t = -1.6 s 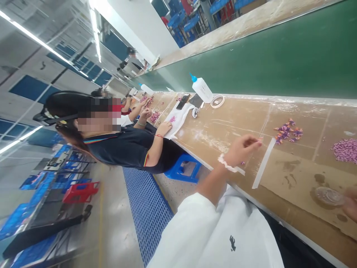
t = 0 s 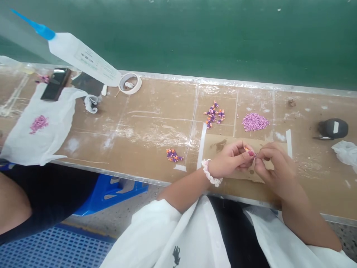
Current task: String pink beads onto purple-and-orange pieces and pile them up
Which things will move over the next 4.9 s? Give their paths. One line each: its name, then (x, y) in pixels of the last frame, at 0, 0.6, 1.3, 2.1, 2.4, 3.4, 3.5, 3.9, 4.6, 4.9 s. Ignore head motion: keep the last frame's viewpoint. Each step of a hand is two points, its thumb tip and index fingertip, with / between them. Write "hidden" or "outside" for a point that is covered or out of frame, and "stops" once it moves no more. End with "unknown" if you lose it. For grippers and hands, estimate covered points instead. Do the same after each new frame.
purple-and-orange piece: (249, 151) (238, 136) (221, 120) hidden hidden hidden hidden hidden hidden hidden
purple-and-orange piece: hidden hidden hidden hidden hidden hidden hidden hidden (220, 146) (260, 151)
left hand: (258, 153)/(250, 155) (242, 134)/(236, 137) (226, 125)/(226, 117) (252, 147)/(250, 149) (253, 146)/(251, 149) (174, 151)/(172, 156) (167, 155)/(164, 160) (170, 156)/(169, 159) (225, 147)/(218, 152) (265, 153)/(258, 155)
right hand: (258, 158)/(258, 163) (262, 143)/(261, 145) (268, 125)/(266, 128) (253, 146)/(254, 150) (255, 145)/(257, 145) (253, 165)/(255, 167) (251, 164)/(254, 168) (249, 163)/(258, 171) (258, 166)/(262, 171) (272, 161)/(275, 165)

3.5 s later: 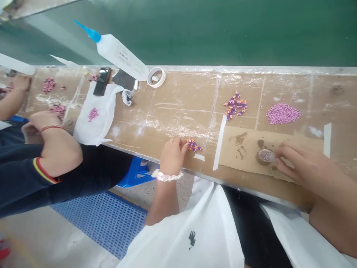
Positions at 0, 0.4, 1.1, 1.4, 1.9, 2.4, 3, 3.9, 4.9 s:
purple-and-orange piece: hidden hidden (242, 136) (288, 144) (288, 147) (299, 147) (297, 147) (255, 116) hidden
left hand: (187, 144)/(184, 148) (189, 144)/(188, 147) (248, 137)/(239, 143) (295, 147)/(285, 149) (299, 149)/(283, 154) (308, 145)/(305, 153) (313, 150)/(302, 155) (260, 120)/(259, 124) (243, 119)/(246, 118)
right hand: (275, 158)/(278, 163) (272, 157)/(281, 167) (284, 160)/(289, 166) (304, 155)/(308, 160) (313, 154)/(316, 159) (297, 152)/(300, 160) (296, 155)/(295, 162) (302, 128)/(301, 131) (294, 123)/(289, 125)

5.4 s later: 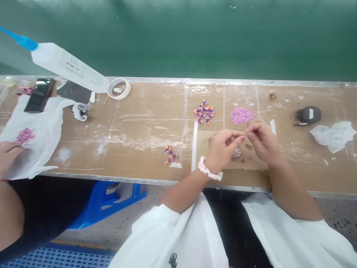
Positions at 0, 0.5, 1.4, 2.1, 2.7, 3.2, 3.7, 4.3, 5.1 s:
purple-and-orange piece: hidden hidden hidden hidden hidden hidden (168, 150) (167, 142) (235, 150)
left hand: (243, 137)/(244, 137) (248, 139)/(245, 142) (244, 142)/(244, 145) (244, 142)/(243, 147) (244, 144)/(244, 147) (209, 142)/(212, 141) (166, 149)/(163, 155) (172, 142)/(170, 146) (240, 147)/(234, 151)
right hand: (248, 132)/(247, 134) (246, 140)/(246, 140) (244, 144)/(247, 145) (244, 144)/(247, 146) (246, 143)/(249, 148) (249, 152)/(252, 156) (243, 152)/(250, 159) (239, 151)/(243, 158) (243, 150)/(246, 155)

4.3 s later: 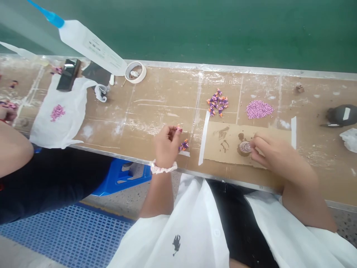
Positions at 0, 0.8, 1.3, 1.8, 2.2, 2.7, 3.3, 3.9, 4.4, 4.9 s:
purple-and-orange piece: (178, 129) (250, 145) (248, 145) (245, 141) (218, 107) hidden hidden hidden hidden hidden
left hand: (183, 130)/(181, 133) (256, 142)/(247, 146) (258, 148)/(246, 148) (252, 139)/(242, 141) (224, 105)/(220, 96) (244, 121)/(243, 115) (250, 125)/(248, 124) (258, 132)/(255, 133) (259, 138)/(253, 141) (259, 140)/(253, 142)
right hand: (252, 147)/(255, 154) (257, 146)/(260, 152) (255, 149)/(256, 155) (254, 143)/(255, 147) (276, 120)/(272, 119) (272, 117)/(269, 119) (268, 123)/(264, 125) (265, 127)/(266, 129) (258, 140)/(257, 139) (257, 142)/(258, 142)

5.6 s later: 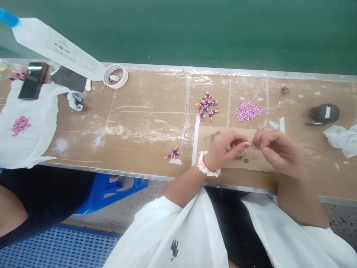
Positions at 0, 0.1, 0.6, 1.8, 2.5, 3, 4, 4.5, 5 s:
left hand: (251, 144)/(246, 146) (242, 135)/(238, 139) (231, 126)/(230, 131) (169, 143)/(171, 144) (244, 140)/(236, 145) (245, 141)/(239, 148) (245, 139)/(239, 147) (247, 141)/(240, 148) (248, 142)/(239, 148)
right hand: (258, 149)/(263, 153) (255, 152)/(259, 156) (245, 154)/(252, 159) (249, 151)/(252, 155) (252, 147)/(256, 151) (253, 145)/(257, 149) (252, 145)/(256, 149) stops

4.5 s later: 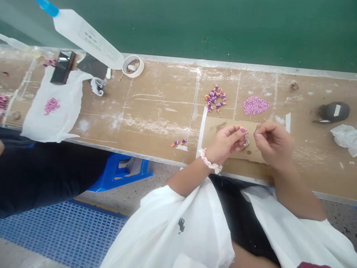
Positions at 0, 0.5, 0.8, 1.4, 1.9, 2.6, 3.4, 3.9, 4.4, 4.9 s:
purple-and-orange piece: (244, 131) (244, 131) (245, 132) (249, 135) (248, 134) (247, 131) (248, 131) (245, 126) (217, 104) hidden
left hand: (251, 129)/(243, 136) (252, 129)/(242, 136) (253, 130)/(244, 137) (256, 131)/(247, 141) (254, 131)/(245, 140) (257, 130)/(246, 139) (258, 129)/(245, 138) (250, 121)/(240, 129) (222, 105)/(217, 98) (224, 107)/(221, 104)
right hand: (255, 135)/(257, 139) (254, 135)/(256, 138) (253, 136)/(256, 139) (254, 140)/(257, 146) (252, 139)/(255, 145) (253, 139)/(255, 145) (252, 138)/(254, 144) (257, 129)/(258, 132) (258, 121)/(253, 123) (260, 126)/(254, 127)

